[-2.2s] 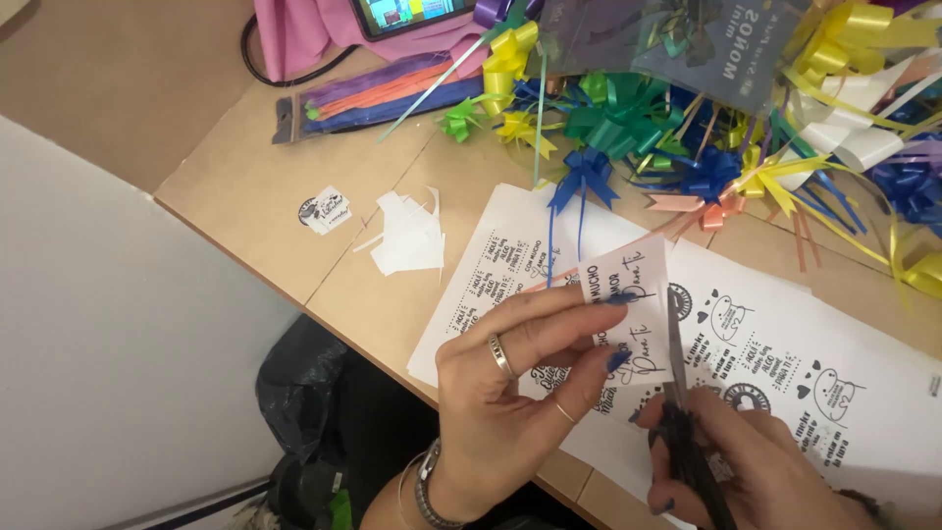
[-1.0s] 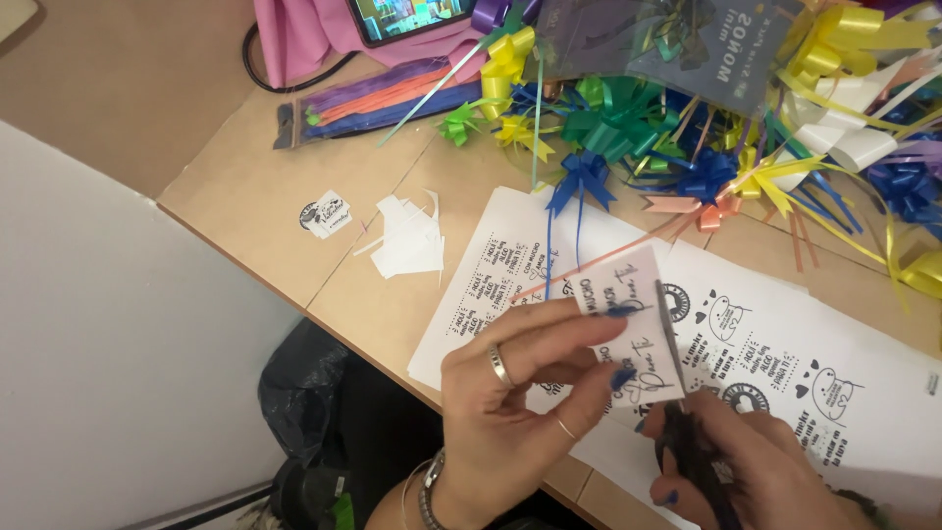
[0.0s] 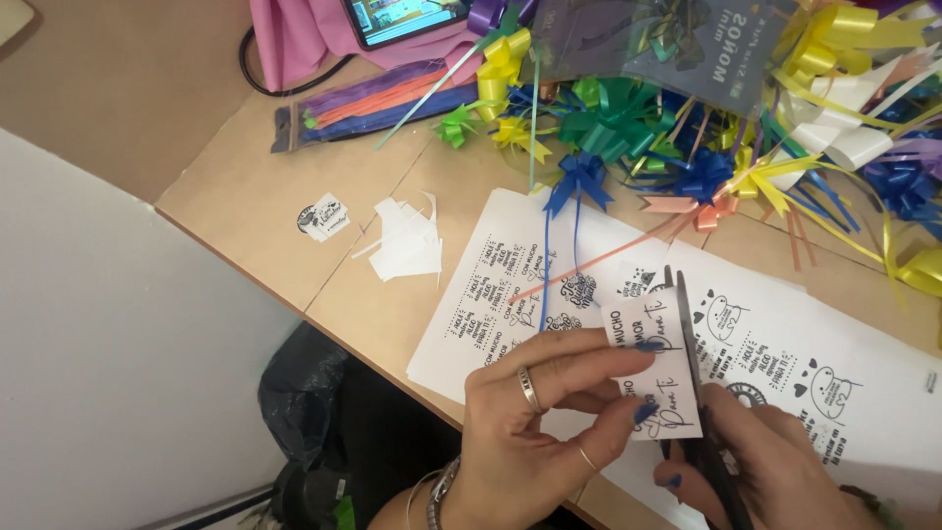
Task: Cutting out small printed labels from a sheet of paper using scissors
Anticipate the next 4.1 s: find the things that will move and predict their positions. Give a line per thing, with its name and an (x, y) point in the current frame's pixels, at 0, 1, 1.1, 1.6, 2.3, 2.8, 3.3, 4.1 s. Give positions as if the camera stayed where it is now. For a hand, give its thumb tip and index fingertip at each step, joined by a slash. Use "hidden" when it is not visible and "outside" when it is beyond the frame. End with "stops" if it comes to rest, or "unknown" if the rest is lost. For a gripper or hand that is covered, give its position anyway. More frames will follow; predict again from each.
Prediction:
black-handled scissors: (698, 415) (766, 370) (797, 367) (800, 248) (767, 278) (716, 260) (717, 263) (781, 335)
small 'Con mucho amor' label: (659, 403) (639, 397) (648, 408) (675, 297) (650, 339) (632, 333) (632, 334) (639, 395)
small 'Con mucho amor' label: (648, 327) (627, 328) (642, 342) (670, 237) (644, 278) (612, 280) (610, 280) (632, 327)
thin white paper trimming: hidden hidden hidden (631, 349) hidden hidden (439, 239) (447, 233)
printed sheet with 'Te quiero mucho' labels: (542, 309) (542, 309) (542, 309) (554, 330) (565, 343) (560, 331) stops
left hand: (638, 408)/(640, 358) (618, 394)/(624, 356) (623, 398)/(636, 366) (619, 449)/(601, 354) (583, 504)/(612, 386) (466, 466)/(485, 342) (436, 404)/(411, 262) (606, 395)/(573, 376)
right hand: (657, 470)/(680, 420) (671, 447)/(692, 385) (685, 428)/(721, 376) (695, 306)/(726, 272) (670, 350)/(689, 305) (656, 338)/(665, 294) (654, 341)/(666, 296) (682, 399)/(703, 349)

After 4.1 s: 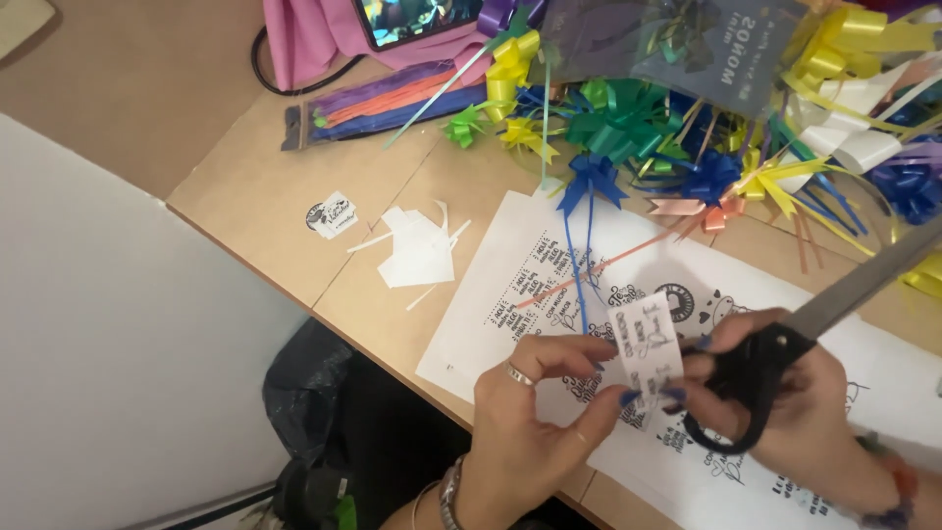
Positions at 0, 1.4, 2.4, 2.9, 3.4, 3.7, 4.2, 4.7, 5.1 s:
black-handled scissors: (792, 334) (799, 296) (783, 294) (782, 289) (778, 304) (779, 304) (759, 321) (677, 421) (677, 417)
small 'Con mucho amor' label: (651, 393) (578, 365) (580, 368) (576, 364) (579, 366) (582, 373) (531, 332) (566, 300) (608, 337)
small 'Con mucho amor' label: (643, 325) (644, 363) (643, 369) (639, 365) (642, 367) (643, 373) (593, 318) (645, 271) (694, 320)
left hand: (619, 392)/(587, 373) (563, 361)/(558, 300) (551, 357)/(555, 305) (547, 356)/(552, 306) (549, 356)/(555, 307) (553, 360)/(558, 311) (520, 335)/(502, 294) (542, 314)/(540, 289) (585, 352)/(595, 328)
right hand: (692, 397)/(713, 348) (710, 362)/(719, 319) (691, 361)/(710, 320) (696, 353)/(710, 314) (684, 369)/(705, 325) (682, 370)/(705, 326) (671, 389)/(691, 343) (674, 417)/(654, 434) (647, 475)/(645, 436)

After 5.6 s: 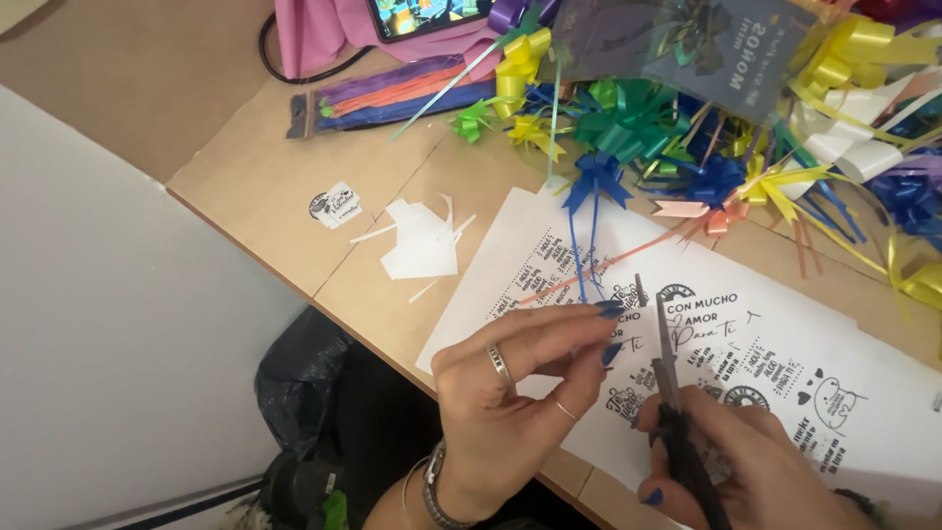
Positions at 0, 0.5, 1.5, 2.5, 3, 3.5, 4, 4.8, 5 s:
black-handled scissors: (671, 415) (669, 411) (669, 411) (669, 411) (744, 361) (764, 302) (763, 289) (755, 296) (770, 300)
small 'Con mucho amor' label: (618, 331) (622, 332) (623, 335) (624, 335) (614, 334) (637, 354) (634, 337) (630, 357) (647, 366)
small 'Con mucho amor' label: (702, 318) (705, 319) (705, 319) (699, 316) (608, 381) (592, 380) (580, 379) (585, 410) (645, 372)
left hand: (599, 350)/(608, 324) (605, 352)/(611, 326) (604, 355)/(613, 332) (604, 355)/(610, 327) (581, 346)/(602, 324) (599, 359)/(636, 332) (588, 529)/(590, 419) (565, 453)/(584, 452) (633, 405)/(640, 411)
right hand: (638, 484)/(644, 431) (639, 475)/(647, 427) (636, 473)/(646, 427) (638, 469)/(654, 429) (674, 423)/(688, 375) (675, 359)/(696, 317) (677, 343)/(701, 306) (671, 363)/(689, 316) (682, 367)/(699, 322)

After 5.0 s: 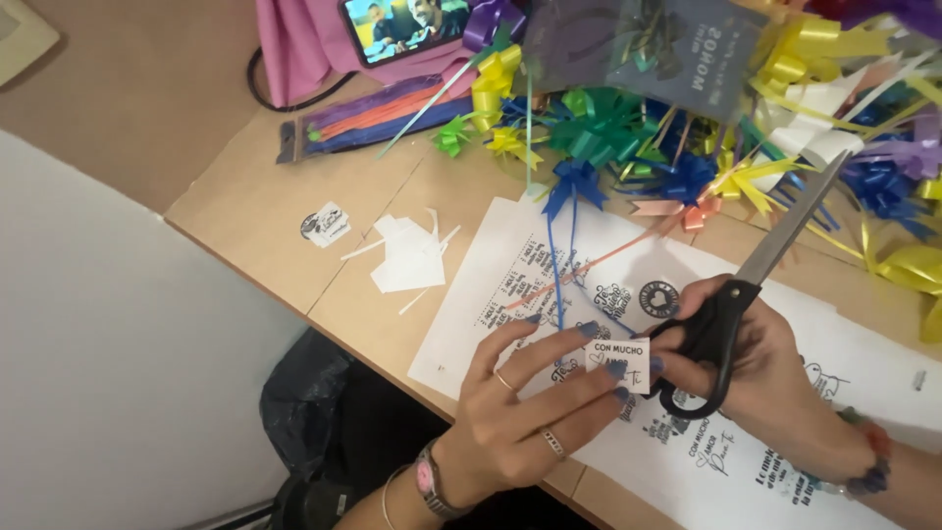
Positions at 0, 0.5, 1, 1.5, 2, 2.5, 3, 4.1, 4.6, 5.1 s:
black-handled scissors: (742, 290) (743, 284) (731, 285) (729, 324) (711, 330) (772, 328) (752, 332) (717, 314) (722, 314) (726, 318)
small 'Con mucho amor' label: (630, 362) (631, 354) (623, 354) (615, 363) (608, 367) (602, 365) (599, 372) stops
small 'Con mucho amor' label: (617, 365) (602, 355) (607, 361) (611, 369) (603, 373) (598, 372) (598, 375) (602, 383) stops
left hand: (607, 398)/(614, 404) (594, 387)/(598, 380) (595, 398)/(601, 386) (594, 386)/(574, 325) (584, 382)/(577, 350) (582, 383)/(584, 347) (583, 384)/(586, 348) (571, 376)/(579, 344) (582, 381)/(583, 346) (586, 383)/(588, 354)
right hand: (664, 361)/(677, 317) (666, 354)/(683, 313) (660, 362)/(672, 319) (643, 383)/(665, 337) (640, 391)/(656, 344) (671, 384)/(707, 334) (658, 390)/(688, 335) (644, 387)/(658, 333) stops

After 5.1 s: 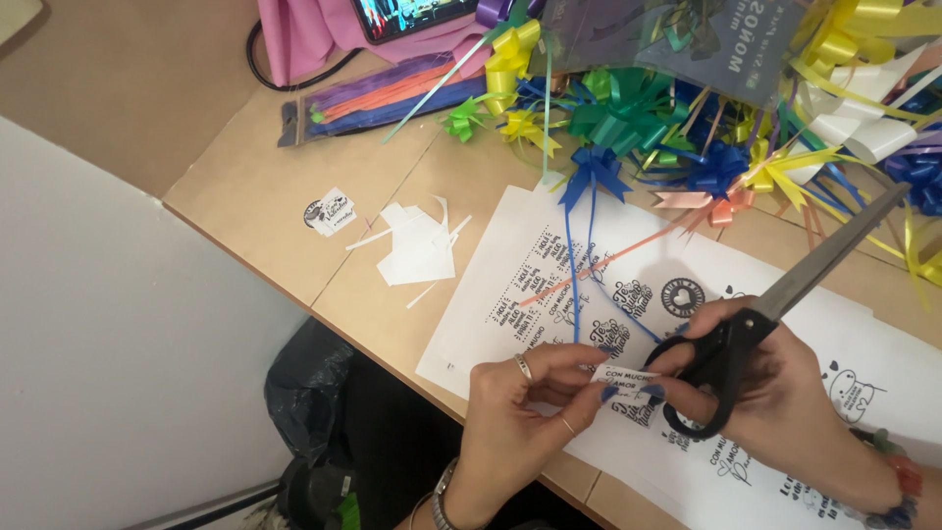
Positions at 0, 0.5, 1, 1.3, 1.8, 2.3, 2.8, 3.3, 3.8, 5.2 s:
black-handled scissors: (757, 321) (761, 317) (739, 316) (738, 313) (748, 297) (735, 297) (735, 296) (734, 296) (797, 278) (847, 244)
small 'Con mucho amor' label: (627, 381) (629, 382) (625, 392) (628, 393) (517, 357) (253, 211) (280, 203) (308, 206) stops
small 'Con mucho amor' label: (627, 384) (629, 385) (625, 393) (628, 394) (517, 357) (253, 211) (280, 203) (308, 206) stops
left hand: (605, 389)/(608, 357) (605, 389)/(609, 359) (591, 381)/(609, 365) (596, 387)/(609, 373) (492, 361)/(486, 348) (229, 223)/(231, 209) (258, 211)/(257, 198) (283, 210)/(290, 197) (355, 248)/(364, 235) (663, 457)/(656, 327)
right hand: (667, 396)/(687, 337) (671, 392)/(690, 335) (672, 393)/(681, 340) (660, 390)/(678, 336) (676, 372)/(686, 323) (665, 367)/(675, 322) (667, 370)/(675, 322) (668, 369)/(676, 320) (705, 333)/(723, 295) (744, 291)/(765, 258)

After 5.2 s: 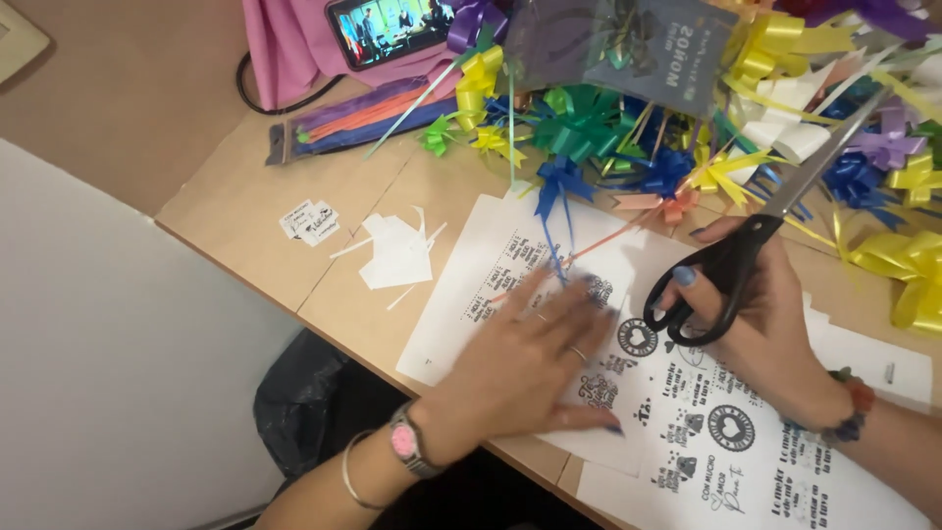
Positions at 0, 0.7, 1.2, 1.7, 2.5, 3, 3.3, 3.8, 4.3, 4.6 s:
black-handled scissors: (764, 225) (778, 341) (762, 335) (766, 318) (819, 307) (769, 214) (735, 205) (686, 225) (670, 219) (667, 221)
printed sheet with 'Lo mejor' labels: (765, 427) (765, 427) (765, 427) (765, 427) (697, 340) (702, 353) stops
left hand: (621, 429)/(612, 313) (637, 376)/(649, 280) (644, 360)/(671, 264) (640, 356)/(653, 285) (639, 261)/(633, 252) (598, 238)/(605, 232) (593, 235)/(602, 234) (460, 132)/(482, 96) outside (345, 37)/outside
right hand: (683, 273)/(700, 243) (714, 365)/(710, 338) (678, 377)/(689, 331) (681, 359)/(697, 318) (708, 359)/(737, 313) (691, 260)/(703, 240) (725, 249)/(714, 163) (680, 269)/(682, 202) (681, 260)/(677, 201) (690, 266)/(674, 204)

